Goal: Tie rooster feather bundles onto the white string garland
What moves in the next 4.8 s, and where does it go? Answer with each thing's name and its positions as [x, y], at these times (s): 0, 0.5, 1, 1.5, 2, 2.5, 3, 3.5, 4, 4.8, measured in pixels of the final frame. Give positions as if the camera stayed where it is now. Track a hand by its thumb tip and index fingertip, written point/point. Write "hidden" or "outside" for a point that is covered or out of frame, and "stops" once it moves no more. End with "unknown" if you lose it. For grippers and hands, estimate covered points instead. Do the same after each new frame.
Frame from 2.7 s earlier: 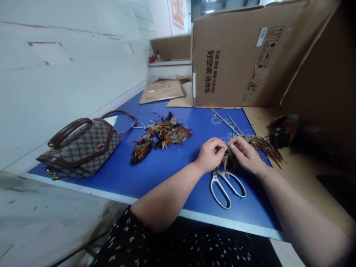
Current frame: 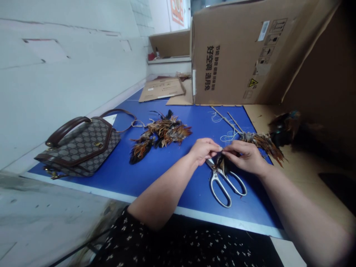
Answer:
small dark feather bundle: [222, 162] [223, 160] [220, 161] [225, 154] [225, 154] [225, 152] [223, 151] [223, 153] [220, 155] hidden
thin white string: hidden hidden hidden hidden hidden hidden [226, 142] [226, 143] [227, 142] [211, 142]
left hand: [223, 150]/[216, 148] [224, 148]/[217, 148] [225, 149]/[220, 148] [225, 147]/[226, 151] [228, 146]/[227, 151] [225, 146]/[225, 149] [221, 146]/[220, 148] [227, 144]/[221, 145] [226, 143]/[221, 143] [200, 129]/[198, 130]
right hand: [226, 153]/[224, 154] [229, 151]/[228, 152] [226, 149]/[227, 149] [228, 145]/[230, 146] [230, 147]/[230, 146] [232, 145]/[232, 145] [231, 143]/[235, 145] [233, 146]/[234, 146] [232, 144]/[233, 145] [223, 183]/[233, 179]

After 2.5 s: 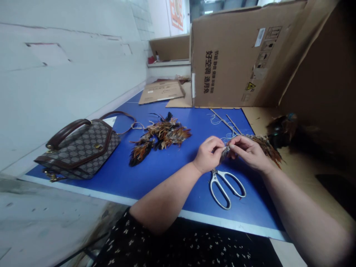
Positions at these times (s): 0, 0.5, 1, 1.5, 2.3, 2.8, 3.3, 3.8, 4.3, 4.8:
silver scissors: [220, 178] [220, 178] [220, 178] [220, 178] [221, 176] [220, 161] [217, 158] [217, 156] [220, 153] [219, 153]
small dark feather bundle: [224, 154] [222, 153] [222, 154] [219, 156] hidden hidden [192, 138] [199, 144] [205, 148] [206, 146]
thin white string: hidden [225, 144] [225, 145] [226, 144] [210, 144] [210, 137] [209, 139] hidden hidden hidden
left hand: [224, 148]/[224, 151] [220, 148]/[219, 150] [226, 146]/[220, 147] [225, 145]/[220, 145] [199, 131]/[198, 132] [194, 127]/[191, 126] [195, 126]/[191, 125] [203, 129]/[198, 127] [209, 133]/[205, 131] [209, 132]/[204, 131]
right hand: [231, 147]/[231, 147] [230, 145]/[233, 147] [231, 148]/[233, 148] [230, 146]/[232, 147] [223, 185]/[232, 181] [222, 165]/[229, 163] [211, 152]/[213, 166] [214, 149]/[211, 165] [218, 146]/[214, 163] [215, 148]/[213, 162]

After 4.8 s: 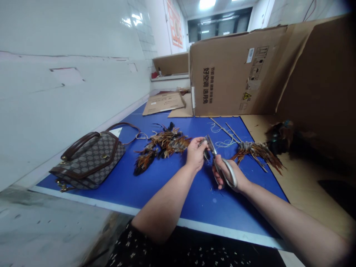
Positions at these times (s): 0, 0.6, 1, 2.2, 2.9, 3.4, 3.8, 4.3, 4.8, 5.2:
silver scissors: [219, 161] [220, 161] [220, 161] [206, 178] stops
thin white string: hidden hidden hidden [211, 156] hidden hidden [218, 158] stops
left hand: [209, 141]/[204, 140] [210, 142]/[205, 141] [211, 143]/[207, 141] [193, 139]/[189, 127] [220, 155]/[223, 154] [220, 157]/[224, 158] [219, 155]/[222, 156] [225, 153]/[223, 152] [219, 147]/[218, 147] [220, 151]/[216, 151]
right hand: [215, 156]/[214, 170] [216, 155]/[216, 171] [214, 156]/[217, 170] [226, 160]/[223, 161] [230, 162]/[228, 164] [231, 163]/[227, 161] [230, 163]/[230, 164] [225, 156]/[226, 160] [230, 164]/[226, 164] [227, 159]/[226, 161]

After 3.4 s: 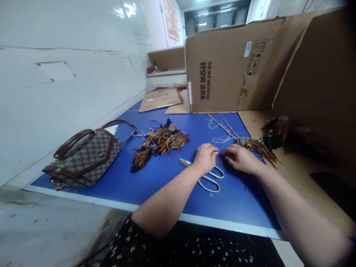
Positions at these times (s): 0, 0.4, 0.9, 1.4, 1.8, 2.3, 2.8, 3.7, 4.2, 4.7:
bunch of brown and grey rooster feathers: [241, 142] [241, 142] [241, 142] [241, 142] [241, 142] [241, 142] [241, 142] [236, 146] [231, 146] [235, 147]
left hand: [217, 153]/[220, 153] [215, 151]/[219, 151] [221, 148]/[220, 148] [216, 143]/[215, 143] [217, 147]/[213, 147] [221, 153]/[218, 154] [215, 150]/[214, 152] [215, 146]/[214, 148] [217, 146]/[215, 149] [217, 144]/[216, 145]
right hand: [227, 158]/[224, 156] [227, 158]/[227, 160] [222, 152]/[223, 156] [226, 160]/[223, 159] [224, 154]/[223, 157] [222, 153]/[220, 155] [226, 156]/[228, 158] [238, 146]/[239, 148] [232, 142]/[233, 142] [231, 140]/[228, 145]

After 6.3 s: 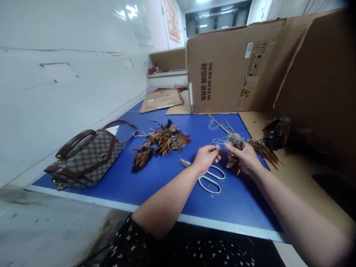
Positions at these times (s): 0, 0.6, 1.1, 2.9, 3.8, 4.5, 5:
left hand: [223, 148]/[221, 152] [224, 160]/[224, 156] [224, 149]/[222, 150] [221, 145]/[221, 148] [216, 141]/[215, 145] [219, 144]/[218, 145] [221, 144]/[221, 148]

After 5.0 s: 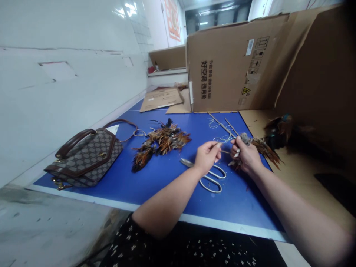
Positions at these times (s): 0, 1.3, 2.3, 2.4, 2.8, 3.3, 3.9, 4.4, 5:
left hand: [222, 143]/[221, 147] [220, 142]/[220, 144] [221, 144]/[222, 147] [222, 144]/[223, 148] [221, 143]/[221, 147] [224, 146]/[223, 152] [218, 142]/[217, 147] [224, 147]/[222, 154] [225, 149]/[222, 157]
right hand: [237, 135]/[234, 143] [228, 142]/[228, 146] [223, 146]/[227, 150] [223, 145]/[227, 151] [224, 145]/[229, 151] [225, 145]/[227, 146] [231, 142]/[234, 146] [223, 148]/[225, 149] [226, 146]/[228, 148]

